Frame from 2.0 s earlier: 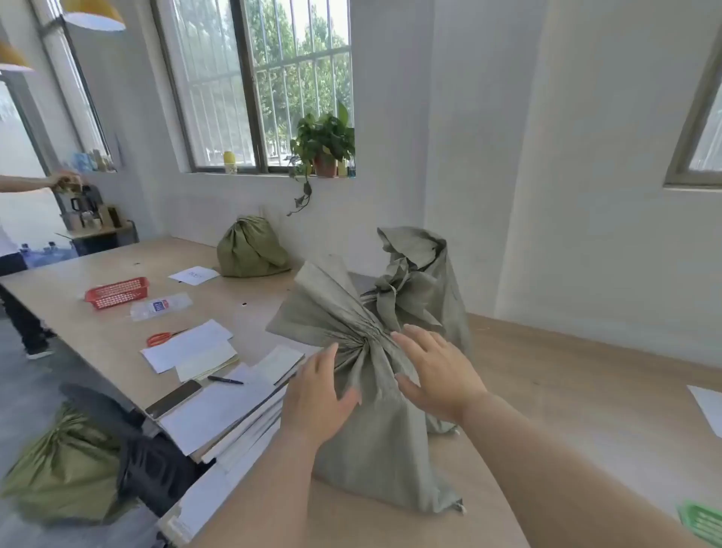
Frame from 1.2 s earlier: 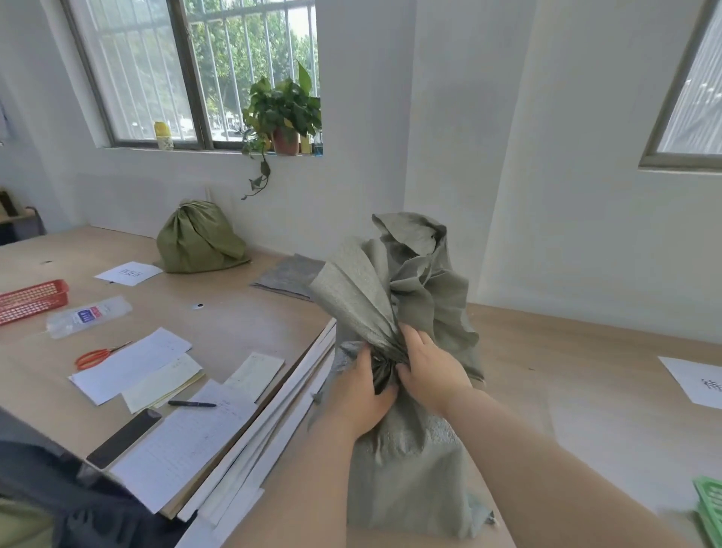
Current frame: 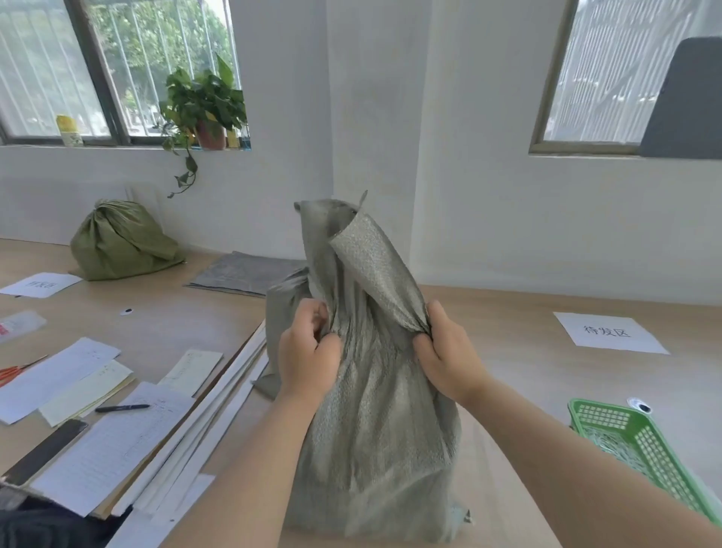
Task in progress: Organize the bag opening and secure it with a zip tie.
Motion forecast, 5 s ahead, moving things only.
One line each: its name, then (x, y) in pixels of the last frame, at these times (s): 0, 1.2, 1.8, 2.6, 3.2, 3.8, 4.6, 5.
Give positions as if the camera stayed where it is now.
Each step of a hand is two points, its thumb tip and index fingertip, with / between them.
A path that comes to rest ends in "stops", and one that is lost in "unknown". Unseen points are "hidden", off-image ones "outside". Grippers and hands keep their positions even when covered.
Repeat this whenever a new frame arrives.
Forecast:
gray-green woven sack: (372, 401) (533, 405) (553, 400) (589, 416) (602, 429) (603, 423) (622, 454) (615, 442)
left hand: (328, 341)/(331, 324) (564, 345)/(545, 330) (555, 353)/(556, 345) (596, 370)/(605, 356) (630, 391)/(591, 349) (595, 378)/(626, 368) (616, 383)/(615, 386) (632, 380)/(619, 390)
right hand: (423, 335)/(428, 332) (560, 331)/(553, 323) (570, 363)/(558, 344) (605, 375)/(583, 362) (579, 326)/(578, 325) (585, 309)/(608, 315) (608, 331)/(630, 345) (682, 372)/(663, 362)

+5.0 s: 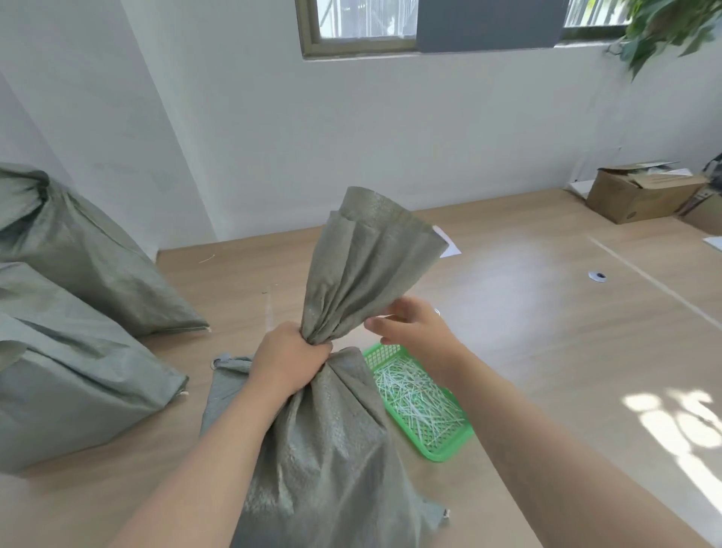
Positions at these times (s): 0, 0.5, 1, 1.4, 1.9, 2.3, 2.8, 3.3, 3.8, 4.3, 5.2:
gray-green woven sack: (327, 412) (334, 397) (342, 397) (342, 394) (342, 384) (333, 389) (322, 397) (303, 398) (294, 412) (299, 408) (298, 429)
white zip tie: hidden hidden hidden hidden hidden hidden hidden (407, 299) (381, 302) (348, 306) hidden
green plastic basket: (415, 401) (415, 401) (421, 387) (412, 387) (411, 405) stops
left hand: (330, 342)/(320, 358) (329, 337)/(329, 344) (341, 332)/(342, 334) (339, 332)/(341, 333) (341, 331)/(346, 329) (336, 332)/(338, 326) (324, 334)/(324, 336) (314, 335)/(306, 334) (296, 338)/(291, 341) (297, 338)/(303, 348) (297, 354)/(281, 378)
right hand: (368, 322)/(366, 307) (474, 377)/(477, 368) (460, 406)/(463, 398) (461, 405)/(459, 406) (466, 408)/(462, 411) (464, 410)/(470, 413) (506, 406)/(503, 406) (404, 345)/(396, 338) (297, 348)/(302, 347) (311, 330)/(315, 337) (317, 346)/(306, 345)

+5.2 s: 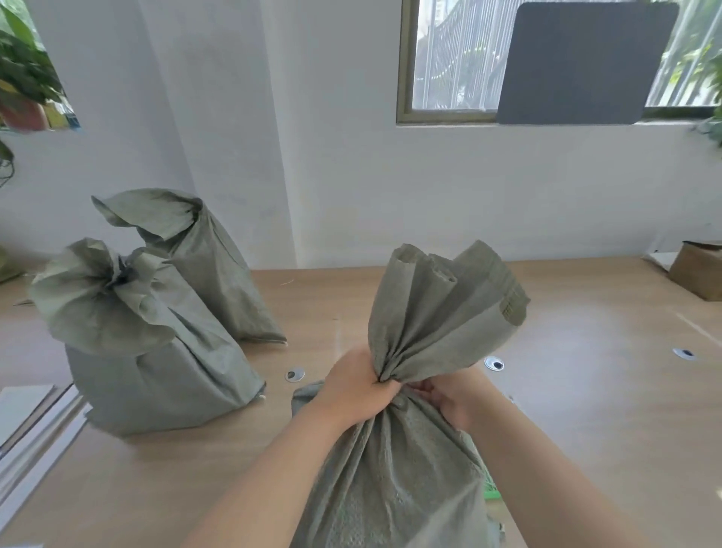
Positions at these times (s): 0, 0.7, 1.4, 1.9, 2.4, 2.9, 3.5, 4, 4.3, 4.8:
gray-green woven sack: (400, 429) (386, 424) (386, 422) (371, 430) (370, 431) (381, 427) stops
white zip tie: hidden hidden (396, 374) (384, 381) (372, 389) (382, 387) (388, 379) (377, 388) stops
left hand: (405, 365)/(387, 383) (409, 395)/(399, 367) (403, 386)/(390, 371) (396, 374)/(385, 380) (388, 376)/(384, 377) (398, 400)/(384, 389) (392, 375)/(388, 374) (392, 378)/(379, 387) (390, 382)/(387, 377) (390, 386)/(391, 381)
right hand: (416, 364)/(408, 360) (405, 385)/(402, 364) (395, 389)/(392, 392) (393, 395)/(379, 396) (383, 388)/(395, 403) (386, 380)/(406, 396) (396, 380)/(393, 380) (393, 379)/(391, 378) (391, 378)/(392, 377) (392, 384)/(390, 384)

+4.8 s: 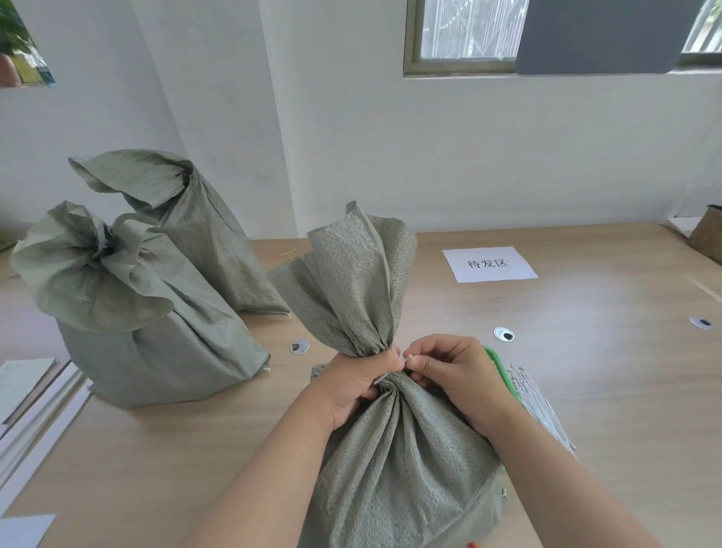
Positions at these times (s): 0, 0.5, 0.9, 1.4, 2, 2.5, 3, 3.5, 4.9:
gray-green woven sack: (395, 412) (394, 413) (396, 408) (394, 413) (393, 414) (396, 416) (394, 422) (388, 418) (389, 426)
white zip tie: (393, 371) (397, 368) (398, 372) (403, 375) (409, 378) (411, 375) (400, 385) (407, 382) (419, 365)
left hand: (406, 366)/(405, 359) (408, 365)/(403, 360) (408, 354)/(398, 361) (419, 378)/(401, 375) (408, 385)/(407, 363) (409, 382)/(413, 368) (406, 394)/(407, 371) (398, 382)/(403, 380) (396, 376)/(400, 364)
right hand: (407, 363)/(405, 363) (405, 361)/(403, 364) (416, 360)/(417, 370) (414, 368)/(416, 379) (416, 376)/(406, 377) (429, 364)/(420, 372) (406, 392)/(415, 391) (423, 382)/(433, 388) outside

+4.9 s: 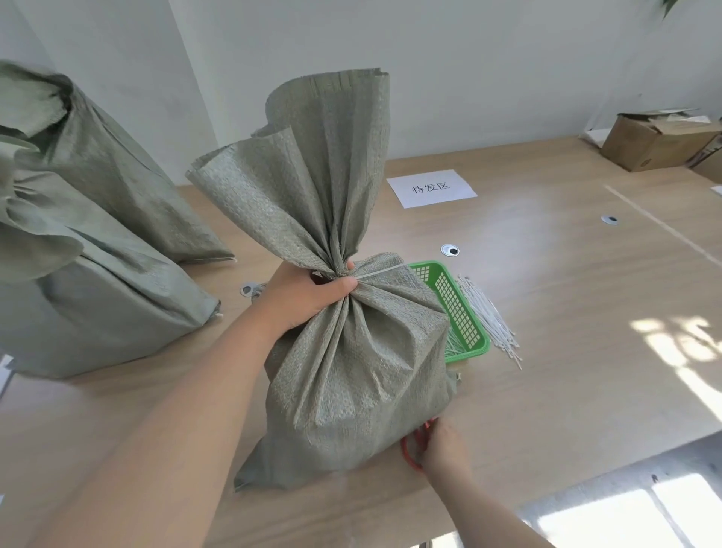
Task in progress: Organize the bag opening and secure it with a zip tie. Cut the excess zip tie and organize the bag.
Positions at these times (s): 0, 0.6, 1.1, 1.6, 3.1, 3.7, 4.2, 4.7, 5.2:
gray-green woven sack: (350, 328) (351, 331) (349, 326) (338, 308) (332, 309) (340, 309) (345, 307) (345, 307) (346, 312)
red-handled scissors: (420, 441) (479, 432) (506, 375) (451, 216) (382, 296) (426, 270) (473, 361) (466, 423) (456, 427)
left hand: (352, 280)/(354, 268) (356, 279)/(352, 265) (351, 274)/(352, 262) (342, 262)/(342, 253) (347, 262)/(347, 251) (347, 266)/(348, 255) (347, 255)/(343, 249) (349, 259)/(346, 252) (347, 268)/(347, 257)
right hand: (409, 433)/(425, 441) (491, 450)/(495, 448) (516, 384)/(521, 390) (416, 220)/(430, 246) (362, 298)/(372, 326) (393, 273)/(413, 309) (468, 353)/(486, 382) (464, 426)/(471, 443) (454, 444)/(468, 439)

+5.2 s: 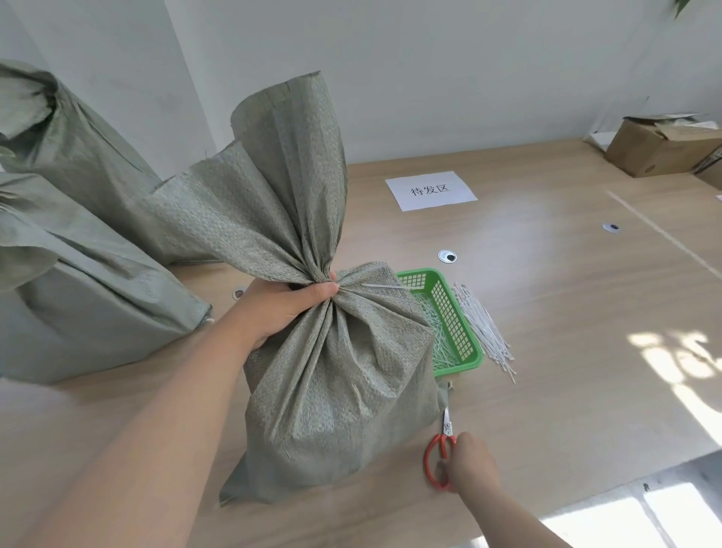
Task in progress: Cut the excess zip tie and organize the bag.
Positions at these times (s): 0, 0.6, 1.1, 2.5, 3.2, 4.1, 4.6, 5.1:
gray-green woven sack: (333, 333) (333, 340) (336, 338) (312, 336) (234, 207) (284, 124) (281, 135) (280, 134)
white zip tie: (378, 286) (378, 286) hidden (272, 275) (122, 91) (261, 62) (268, 90) (268, 86)
left hand: (334, 287)/(335, 275) (341, 289)/(339, 277) (344, 289)/(337, 276) (285, 430)/(247, 354) (188, 266)/(161, 213) (262, 148)/(243, 126) (256, 144)/(246, 141) (256, 140)/(241, 126)
right hand: (443, 461)/(457, 458) (408, 276)/(407, 284) (443, 271)/(443, 271) (376, 364)/(374, 322) (294, 223)/(293, 210) (310, 135)/(314, 121) (304, 151)/(310, 132) (310, 148)/(315, 124)

